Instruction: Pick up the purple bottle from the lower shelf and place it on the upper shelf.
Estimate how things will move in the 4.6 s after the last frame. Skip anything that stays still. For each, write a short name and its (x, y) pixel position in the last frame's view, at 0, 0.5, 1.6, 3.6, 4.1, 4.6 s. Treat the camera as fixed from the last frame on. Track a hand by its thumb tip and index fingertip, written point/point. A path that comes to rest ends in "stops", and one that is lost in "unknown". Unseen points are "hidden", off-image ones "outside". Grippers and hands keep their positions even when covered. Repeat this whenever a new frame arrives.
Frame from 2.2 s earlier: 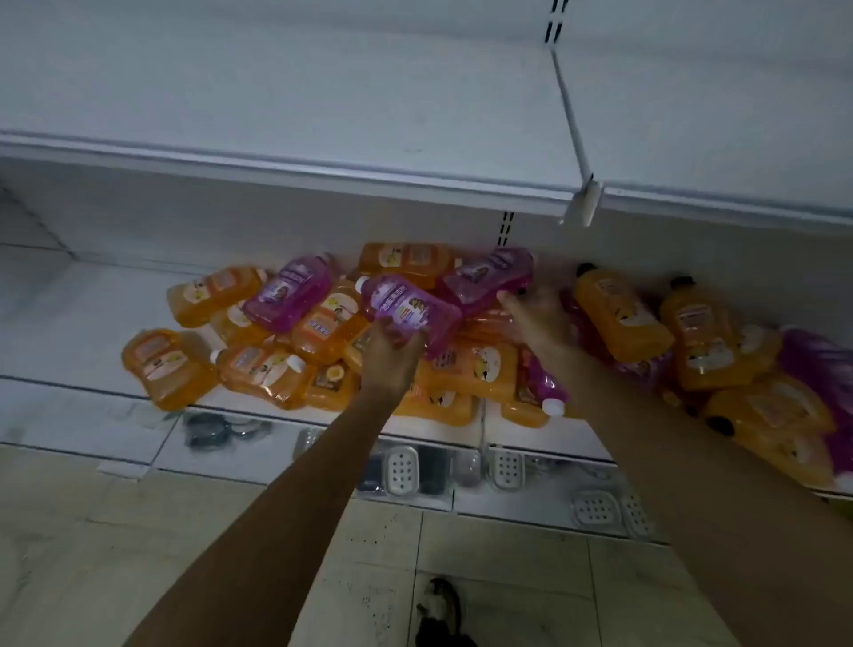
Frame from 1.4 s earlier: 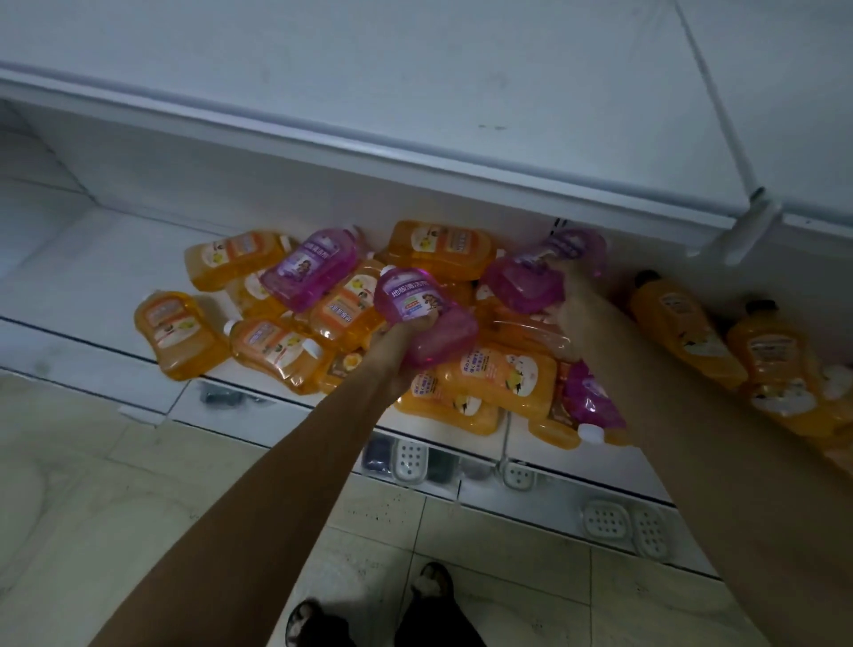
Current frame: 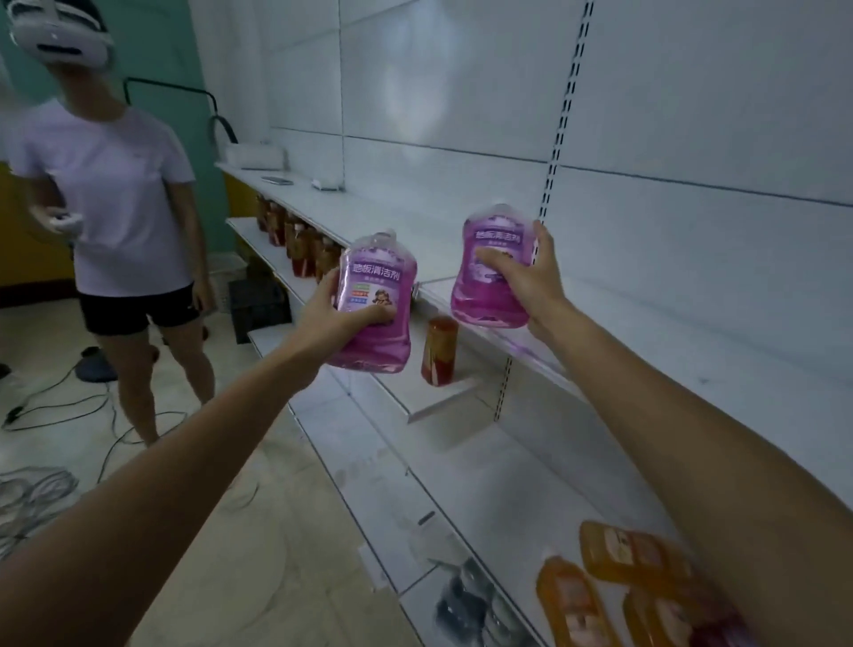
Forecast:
purple cleaner bottle: (373, 304) (474, 255) (494, 276) stops
purple cleaner bottle: (493, 267) (558, 269) (568, 285) stops
left hand: (396, 308)/(365, 270) (493, 258)/(481, 238) (839, 503)/outside unknown
right hand: (472, 252)/(523, 224) (543, 252)/(591, 234) outside unknown

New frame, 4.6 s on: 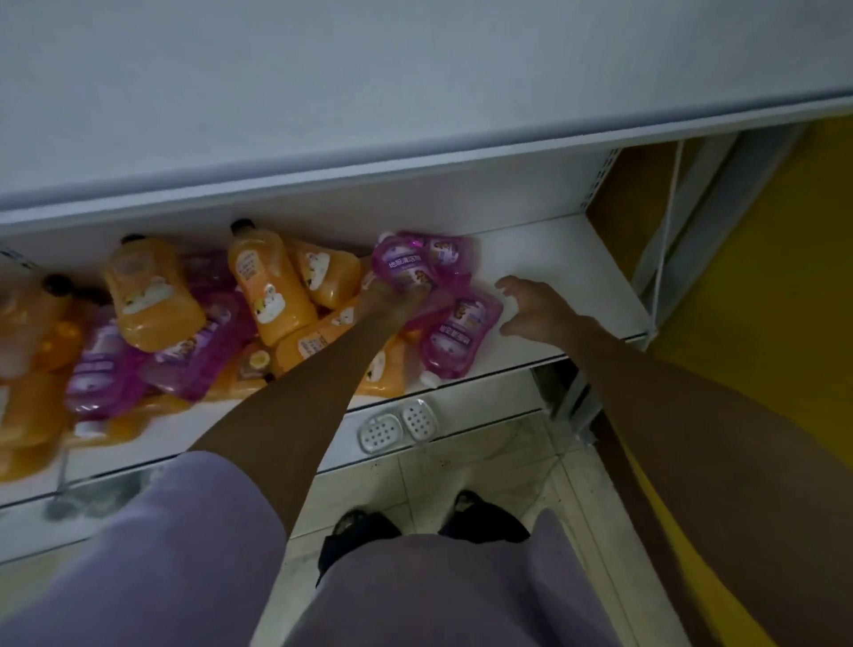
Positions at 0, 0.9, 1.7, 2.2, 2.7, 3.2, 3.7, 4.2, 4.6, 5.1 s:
purple cleaner bottle: (411, 277) (395, 299) (32, 635) hidden hidden hidden hidden outside hidden hidden
purple cleaner bottle: (458, 335) (473, 345) (239, 519) outside hidden hidden hidden outside outside outside
left hand: (438, 291)/(413, 293) (407, 296)/(380, 305) outside unknown
right hand: (498, 331)/(498, 290) (480, 365)/(454, 307) (189, 562)/(231, 518) outside unknown

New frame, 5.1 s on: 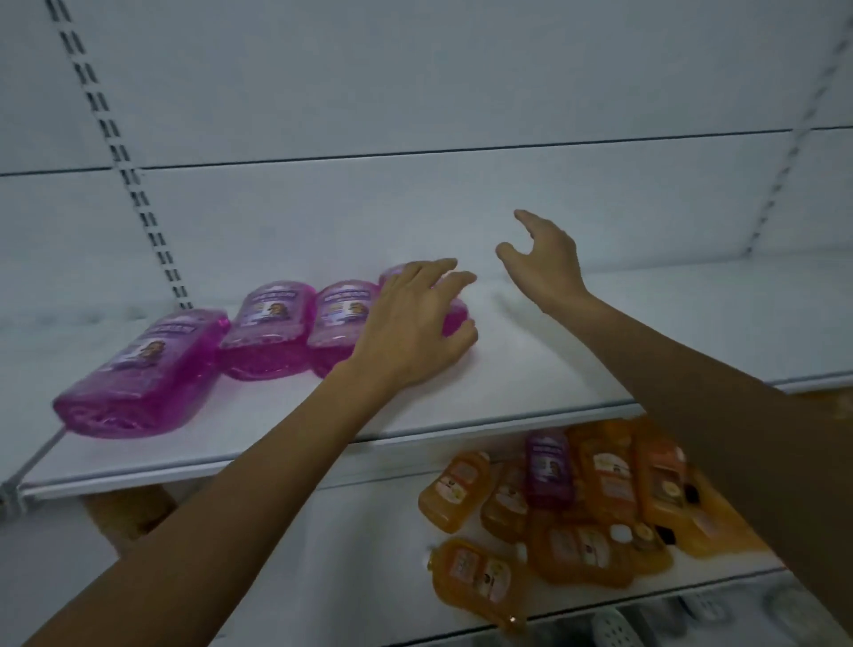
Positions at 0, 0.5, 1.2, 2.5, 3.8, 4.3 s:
purple cleaner bottle: (548, 466) (548, 466) (548, 466) (550, 473) (793, 554) (811, 564)
purple cleaner bottle: (808, 455) (808, 455) (808, 455) (808, 455) (812, 450) (851, 434)
left hand: (470, 324)/(465, 283) (765, 390)/(760, 343) (771, 553)/(772, 520) (589, 478)/(568, 476) outside/(795, 557) outside/(827, 575)
right hand: (502, 239)/(518, 207) (843, 295)/outside outside (770, 518)/(781, 505) (840, 445)/(822, 469) outside

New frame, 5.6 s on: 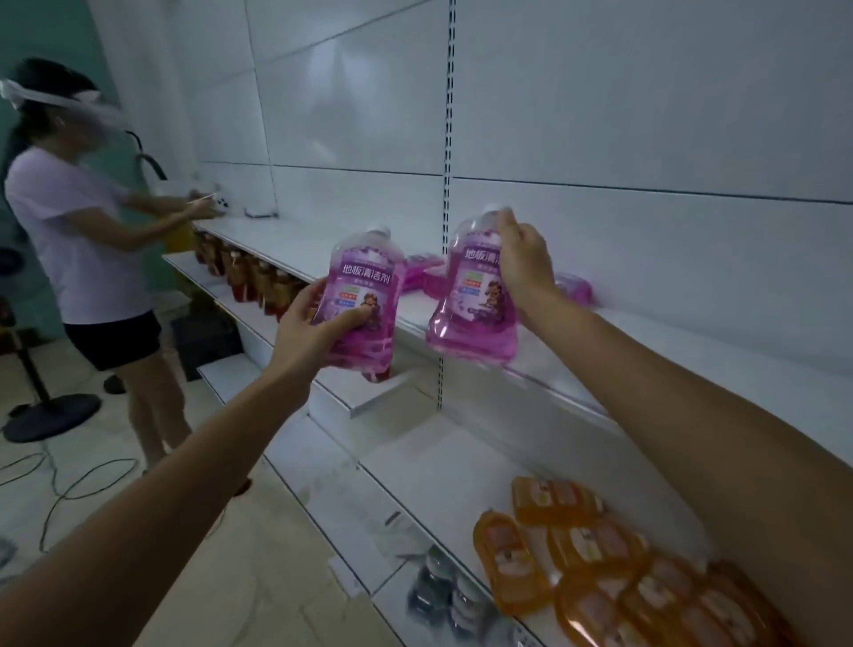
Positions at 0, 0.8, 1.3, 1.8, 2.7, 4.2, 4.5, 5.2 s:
purple cleaner bottle: (360, 302) (398, 240) (423, 239) (417, 238) hidden hidden hidden hidden
purple cleaner bottle: (477, 289) (483, 251) stops
left hand: (368, 308)/(338, 276) (405, 233)/(399, 227) (434, 224)/(429, 232) (435, 216)/(438, 213) outside outside outside outside
right hand: (502, 203)/(480, 240) (500, 206)/(487, 219) (483, 212)/(486, 241) (508, 225)/(531, 227) outside unknown

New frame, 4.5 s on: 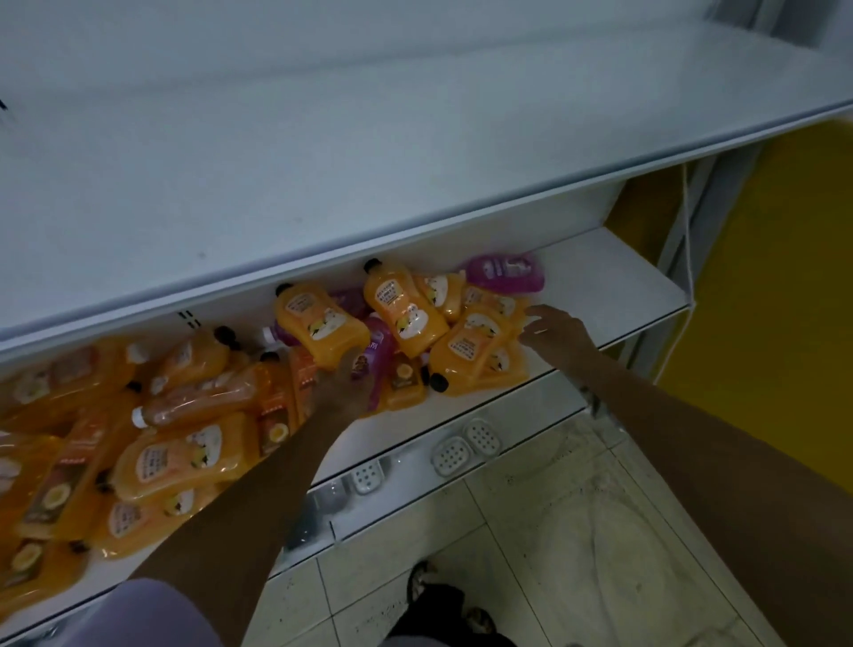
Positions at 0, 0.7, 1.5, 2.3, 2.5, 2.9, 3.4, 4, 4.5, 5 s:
purple cleaner bottle: (373, 355) (366, 367) (372, 377) (383, 391) (398, 401) (344, 437) outside hidden hidden hidden
purple cleaner bottle: (504, 273) (504, 273) (500, 271) (541, 283) (538, 266) (443, 315) outside hidden hidden hidden
left hand: (376, 369)/(364, 363) (375, 369)/(293, 382) (400, 377)/(376, 377) (404, 390)/(383, 397) (414, 409)/(399, 409) (366, 459)/(343, 456) unknown
right hand: (522, 334)/(525, 314) (452, 313)/(446, 308) (506, 293)/(511, 257) (525, 276)/(549, 278) (525, 257)/(533, 272) (426, 320)/(418, 305) outside unknown

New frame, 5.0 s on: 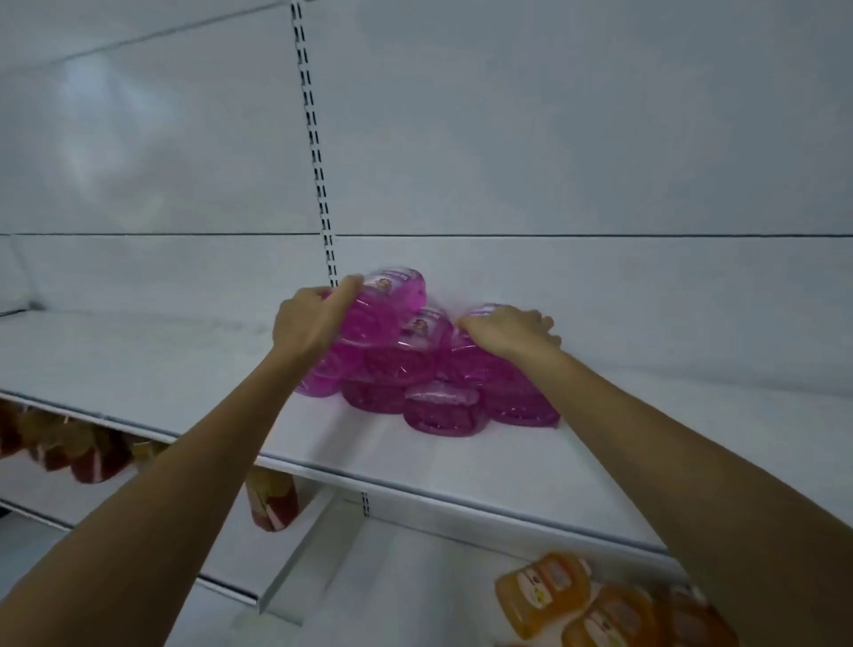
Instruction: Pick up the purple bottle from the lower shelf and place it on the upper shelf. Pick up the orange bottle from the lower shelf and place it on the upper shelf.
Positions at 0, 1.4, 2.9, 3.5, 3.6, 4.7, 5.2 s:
purple cleaner bottle: (380, 306) (453, 350) hidden hidden hidden hidden hidden
purple cleaner bottle: (484, 345) (521, 395) hidden hidden hidden hidden hidden
left hand: (357, 272)/(361, 303) outside outside outside outside unknown
right hand: (451, 315)/(472, 318) outside outside outside outside unknown

